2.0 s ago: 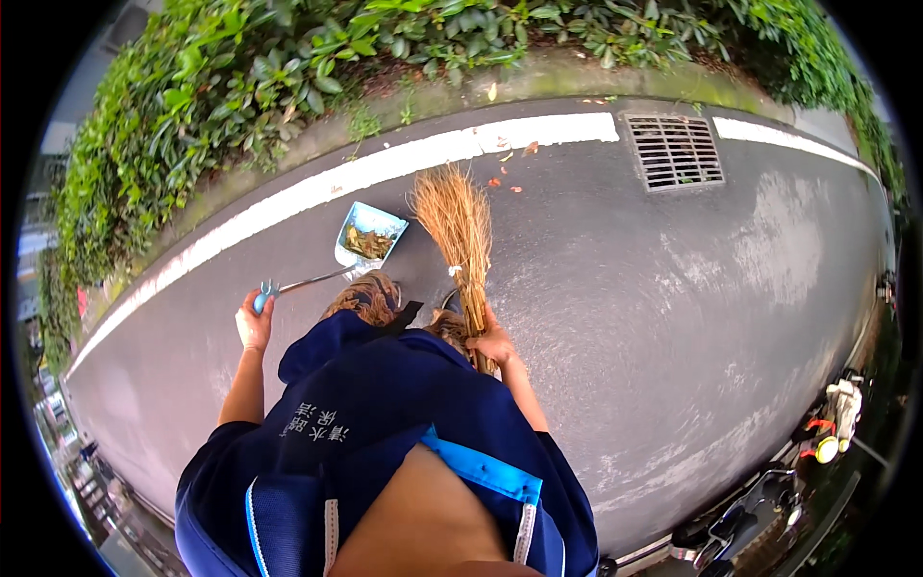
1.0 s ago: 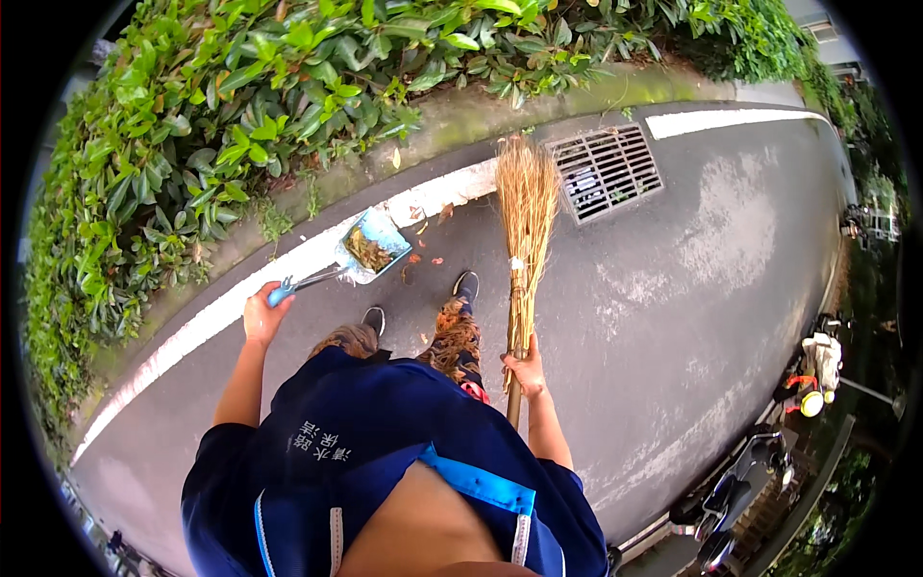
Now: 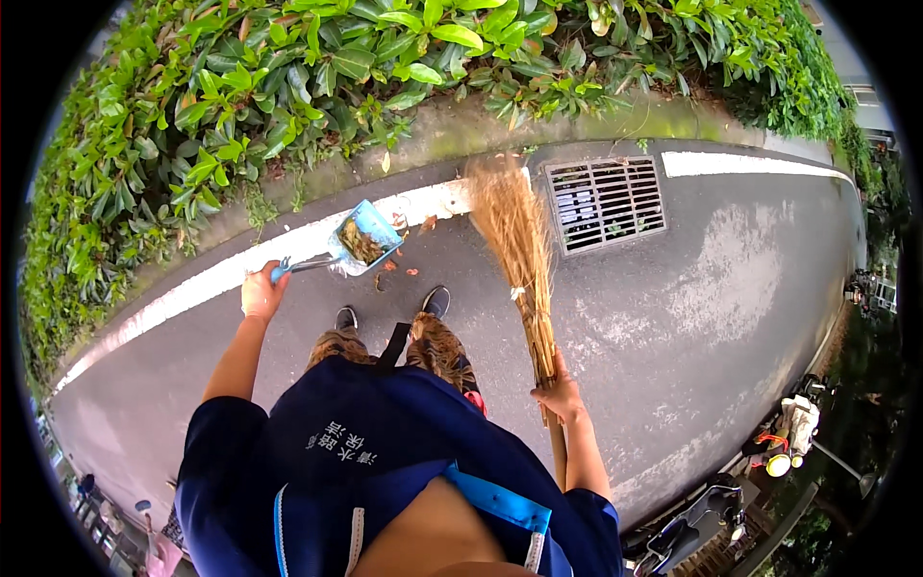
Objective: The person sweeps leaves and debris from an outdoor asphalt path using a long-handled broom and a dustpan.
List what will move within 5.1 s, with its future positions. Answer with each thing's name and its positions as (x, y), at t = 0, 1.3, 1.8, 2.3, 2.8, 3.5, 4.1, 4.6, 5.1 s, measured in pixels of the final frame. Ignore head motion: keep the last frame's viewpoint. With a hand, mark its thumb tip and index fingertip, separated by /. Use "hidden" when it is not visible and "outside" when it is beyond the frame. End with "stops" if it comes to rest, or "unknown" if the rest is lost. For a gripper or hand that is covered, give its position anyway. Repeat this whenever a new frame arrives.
long-handled straw broom: (529, 293) (561, 232) (499, 318) (510, 251) (504, 310) (476, 319) (440, 295) (460, 328) (380, 368)
light blue long-handled dustpan: (365, 238) (358, 237) (345, 248) (324, 253) (328, 256) (327, 264) (295, 273) (276, 278) (281, 292)
left hand: (287, 277)/(278, 266) (286, 275)/(278, 266) (293, 268)/(285, 259) (296, 270)/(287, 260) (297, 268)/(289, 258) (294, 268)/(285, 258) (253, 303)/(246, 293) (227, 298)/(225, 286) (238, 292)/(236, 281)
right hand: (534, 393)/(556, 349) (555, 292)/(566, 272) (530, 409)/(541, 363) (520, 322)/(529, 298) (549, 399)/(564, 349) (528, 401)/(529, 351) (487, 364)/(487, 319) (471, 426)/(495, 384) (399, 451)/(415, 411)

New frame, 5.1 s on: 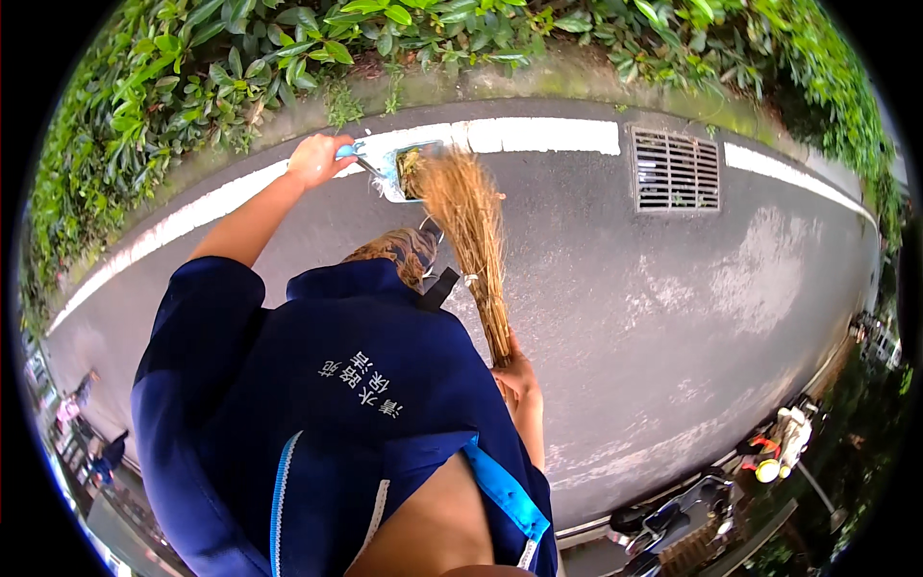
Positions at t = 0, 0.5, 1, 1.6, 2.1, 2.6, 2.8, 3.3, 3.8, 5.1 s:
long-handled straw broom: (485, 278) (552, 311) (432, 328) (488, 238) (378, 285) (492, 276) (414, 297) (456, 388) (382, 364) (413, 348)
light blue long-handled dustpan: (411, 169) (409, 205) (385, 203) (318, 177) (295, 165) (345, 181) (349, 187) (392, 228) (434, 272) (486, 198)
left hand: (353, 160)/(351, 148) (334, 190)/(333, 174) (326, 189)/(328, 175) (232, 184)/(229, 172) (223, 171)/(220, 161) (268, 166)/(269, 151) (287, 167)/(288, 153) (320, 188)/(329, 172) (394, 223)/(406, 210) (455, 116)/(468, 100)
right hand: (494, 373)/(516, 329) (525, 391)/(556, 360) (421, 420)/(457, 387) (467, 320)/(498, 285) (401, 386)/(425, 337) (459, 354)/(495, 323) (408, 383)/(438, 348) (407, 456)/(447, 440) (336, 427)/(374, 416) (352, 417)/(392, 409)

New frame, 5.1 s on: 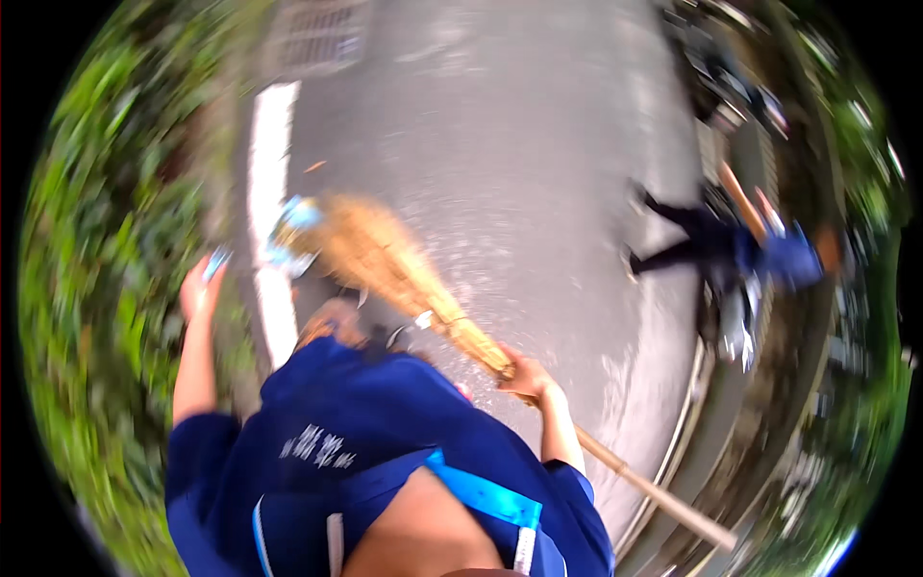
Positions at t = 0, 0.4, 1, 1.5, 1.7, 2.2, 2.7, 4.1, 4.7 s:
long-handled straw broom: (438, 312) (461, 330) (448, 312) (407, 203) (401, 217) (407, 327) (360, 211) (469, 295) (409, 153)
light blue long-handled dustpan: (297, 234) (317, 251) (298, 342) (292, 349) (290, 330) (283, 344) (283, 337) (350, 237) (303, 158)
left hand: (222, 269)/(211, 257) (224, 283)/(213, 274) (241, 423)/(230, 420) (259, 438)/(248, 434) (254, 432)/(245, 429) (253, 429)/(242, 425) (253, 431)/(243, 427) (241, 327)/(227, 320) (237, 234)/(228, 230)
right hand: (500, 387)/(501, 343) (458, 388)/(457, 380) (468, 377)/(468, 357) (436, 255)/(445, 216) (431, 265)/(428, 226) (475, 369)/(458, 321) (400, 258)/(395, 213) (473, 370)/(474, 350) (434, 227)/(435, 215)

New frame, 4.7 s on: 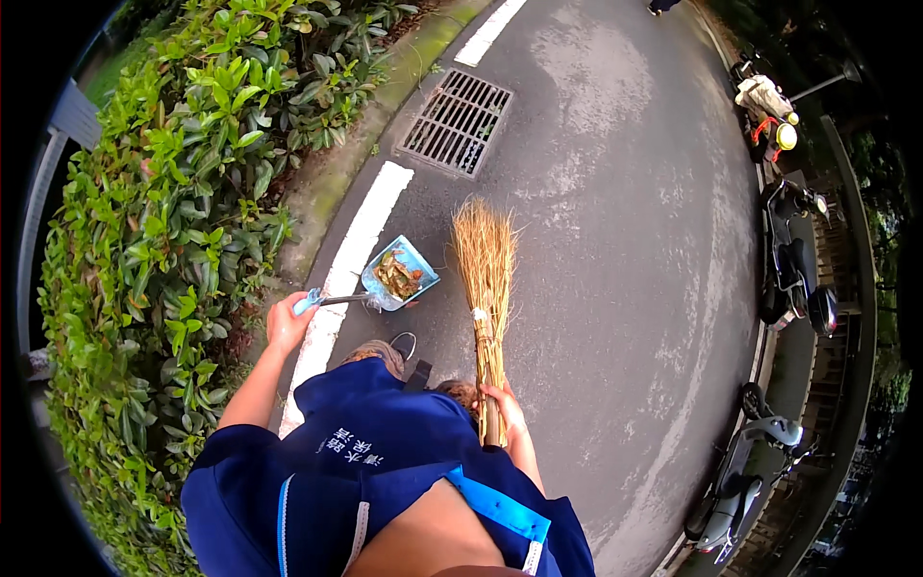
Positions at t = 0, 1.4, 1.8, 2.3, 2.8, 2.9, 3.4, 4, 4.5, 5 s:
long-handled straw broom: (487, 314) (478, 80) (419, 91) (453, 110) (498, 197) (511, 227) (536, 350) (523, 402) (561, 483) (577, 512)
light blue long-handled dustpan: (398, 274) (450, 105) (438, 97) (467, 113) (466, 174) (480, 178) (533, 215) (602, 321) (629, 389) (637, 424)
left hand: (316, 307)/(309, 297) (432, 136)/(432, 128) (421, 127)/(419, 120) (425, 146)/(431, 138) (423, 119)/(424, 112) (435, 115)/(436, 109) (520, 137)/(524, 130) (605, 242)/(609, 236) (650, 322)/(649, 314) (645, 389)/(648, 378)
right hand: (482, 389)/(487, 375) (482, 104)/(487, 100) (438, 117)/(445, 106) (479, 143)/(482, 124) (439, 241)/(487, 241) (439, 261)/(490, 273) (481, 334)/(489, 349) (472, 386)/(470, 388) (521, 482)/(518, 477) (546, 522)/(541, 516)

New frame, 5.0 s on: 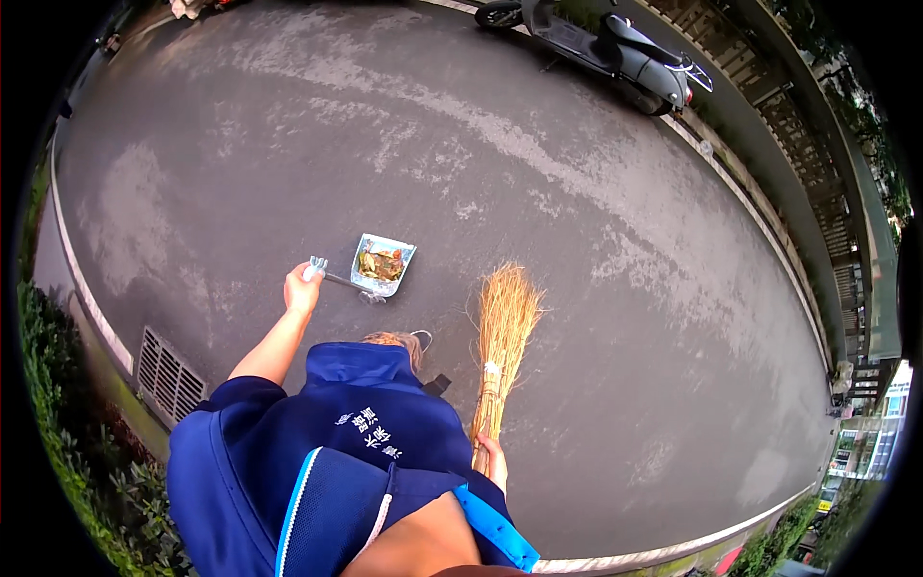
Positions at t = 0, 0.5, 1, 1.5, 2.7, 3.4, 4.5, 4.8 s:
long-handled straw broom: (495, 371) (541, 290) (520, 186) (455, 115) (394, 12) outside (393, 12) (408, 20)
light blue long-handled dustpan: (382, 265) (434, 208) (406, 163) (355, 142) (324, 47) (337, 5) outside outside
left hand: (319, 271)/(311, 262) (348, 209)/(331, 209) (340, 204)/(328, 210) (323, 166)/(313, 174) (306, 61)/(297, 67) (303, 9)/(294, 13) outside outside
right hand: (479, 435)/(479, 428) (541, 348)/(532, 353) (545, 232)/(542, 238) (489, 138)/(488, 144) (421, 15)/(421, 21) outside/(418, 2) (410, 4)/(417, 7) (399, 20)/(413, 27)

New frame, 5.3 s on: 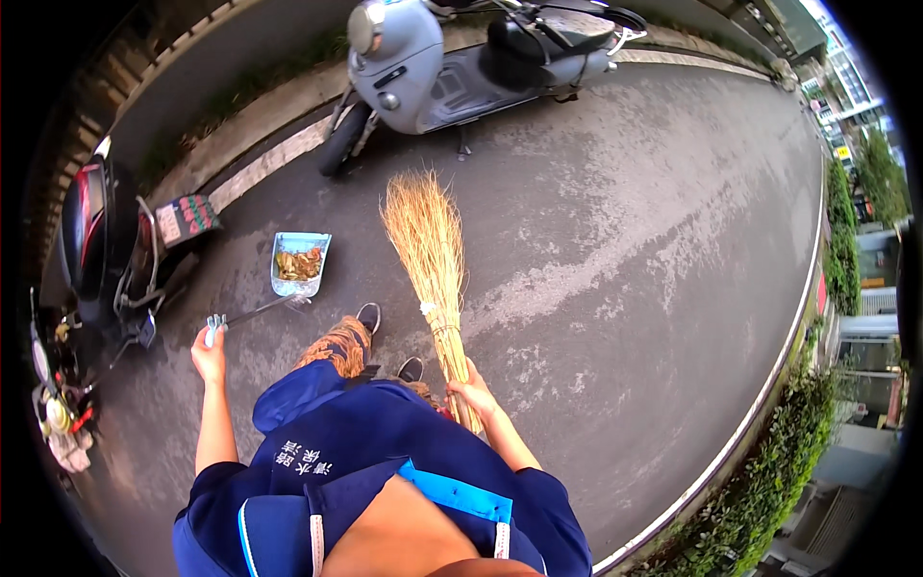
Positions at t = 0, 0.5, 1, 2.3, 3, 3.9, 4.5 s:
long-handled straw broom: (441, 312) (560, 269) (637, 233) (700, 121) (691, 78) (669, 54) (670, 64)
light blue long-handled dustpan: (298, 264) (471, 183) (582, 153) (672, 87) (664, 52) (644, 32) (641, 27)
left hand: (222, 333)/(213, 330) (379, 196)/(372, 183) (520, 120)/(513, 111) (645, 64)/(639, 60) (649, 45)/(643, 42) (640, 29)/(633, 26) (641, 29)/(635, 27)
right hand: (449, 388)/(454, 362) (550, 321)/(542, 324) (628, 271)/(616, 273) (705, 137)/(700, 139) (701, 93)/(698, 96) (684, 69)/(681, 67) (696, 78)/(682, 68)

